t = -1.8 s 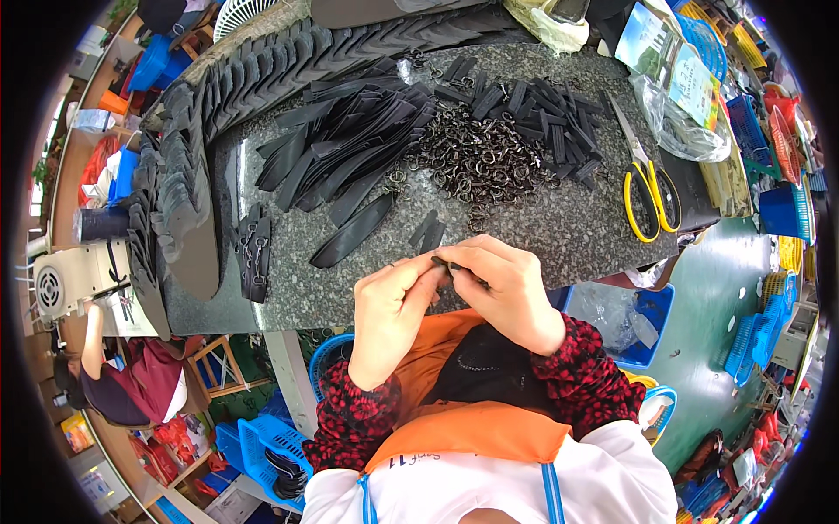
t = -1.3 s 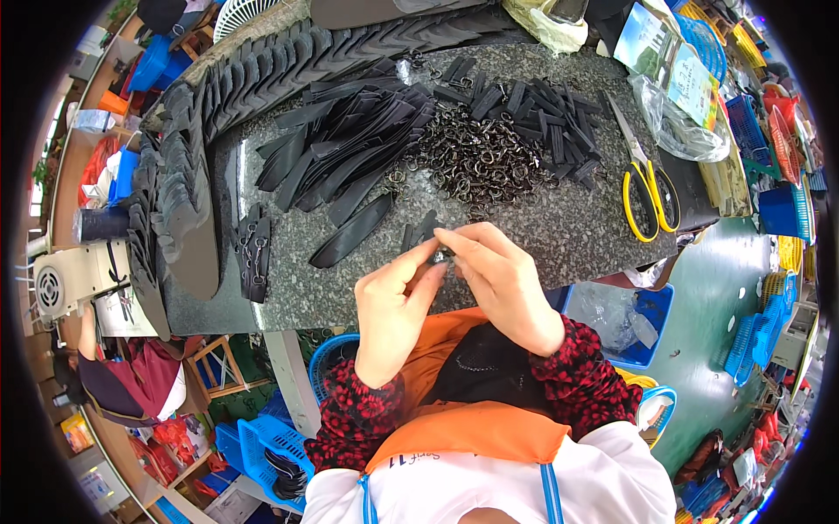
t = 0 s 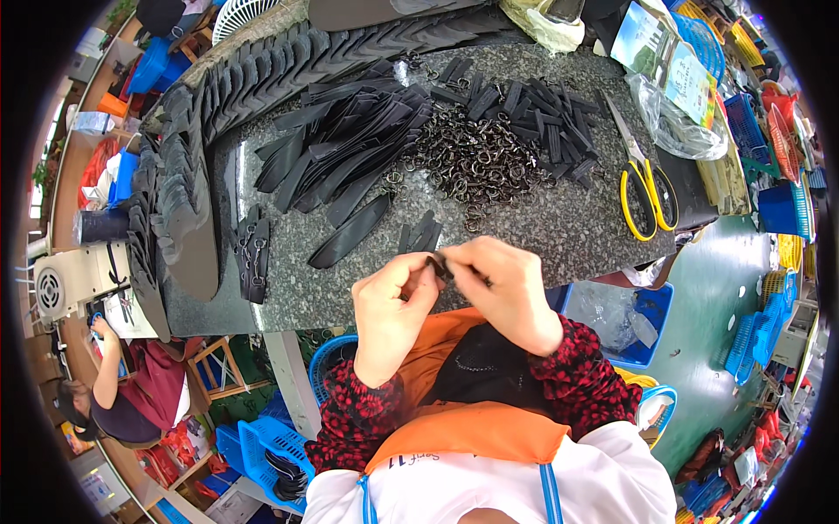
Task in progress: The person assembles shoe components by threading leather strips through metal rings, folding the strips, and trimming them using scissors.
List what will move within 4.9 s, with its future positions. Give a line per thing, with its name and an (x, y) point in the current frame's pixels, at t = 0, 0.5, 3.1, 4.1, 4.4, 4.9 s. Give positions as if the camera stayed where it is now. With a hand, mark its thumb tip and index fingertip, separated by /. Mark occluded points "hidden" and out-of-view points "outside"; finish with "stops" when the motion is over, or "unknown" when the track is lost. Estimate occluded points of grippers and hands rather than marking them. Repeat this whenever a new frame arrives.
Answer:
left hand: (429, 268)/(433, 256) (427, 266)/(434, 256) (431, 265)/(440, 257) (434, 263)/(427, 256) (444, 266)/(442, 256) (417, 282)/(417, 277)
right hand: (457, 265)/(448, 250) (455, 269)/(446, 250) (458, 262)/(447, 241) (492, 235)/(483, 224) (473, 250)/(462, 240) (606, 192)/(615, 178)

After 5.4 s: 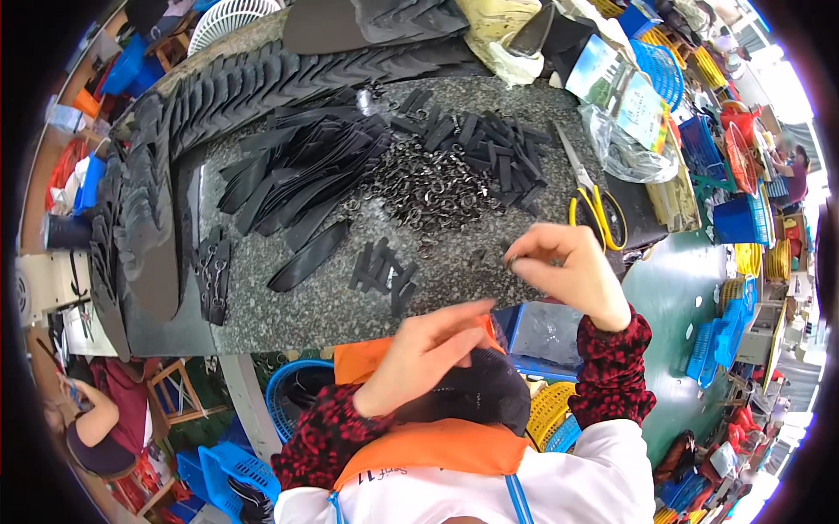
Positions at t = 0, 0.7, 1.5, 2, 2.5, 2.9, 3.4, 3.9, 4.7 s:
long black leather strip: (311, 255) (311, 255) (311, 255) (311, 255) (311, 255) (331, 256) (409, 287) (408, 314) (392, 299)
long black leather strip: hidden hidden hidden hidden hidden (327, 243) (306, 252) stops
metal ring clasp: (510, 261) (431, 285) (432, 299) (435, 313) (436, 291) (409, 312) (420, 303) hidden hidden
short black leather tab: hidden (443, 290) (428, 294) (426, 291) hidden hidden hidden hidden hidden
left hand: (474, 326)/(485, 314) (418, 287)/(426, 275) (416, 295)/(420, 283) (418, 306)/(426, 299) (389, 282)/(382, 260) (336, 265)/(330, 258) (406, 309)/(410, 285) (406, 305)/(404, 291) (394, 312)/(392, 301)
right hand: (521, 265)/(514, 253) (461, 307)/(456, 302) (444, 310)/(447, 289) (435, 294)/(428, 287) (446, 293)/(448, 285) (432, 318)/(430, 307) (424, 297)/(425, 290) (413, 324)/(410, 313) (420, 297)/(420, 282)

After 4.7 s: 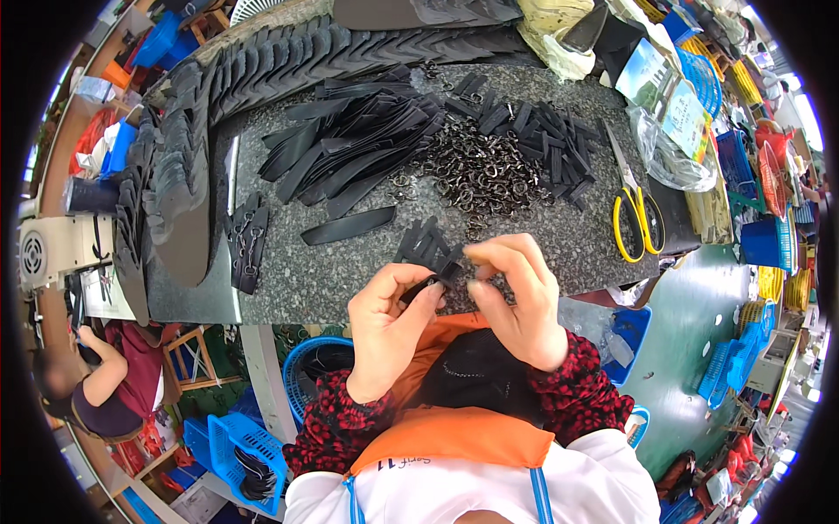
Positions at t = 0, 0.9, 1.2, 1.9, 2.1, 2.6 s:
long black leather strip: (438, 279) (403, 290) (402, 285) (389, 273) (401, 263) (420, 266)
short black leather tab: hidden hidden hidden (440, 240) (424, 309) (429, 304)
left hand: (438, 292)/(437, 281) (381, 295)/(387, 280) (390, 311)/(384, 296) (382, 289)/(382, 281) (398, 291)/(392, 277) (413, 303)/(412, 285)
right hand: (467, 279)/(470, 263) (426, 336)/(441, 331) (423, 319)/(427, 295) (453, 245)/(457, 243) (423, 298)/(430, 294) (429, 284)/(421, 264)

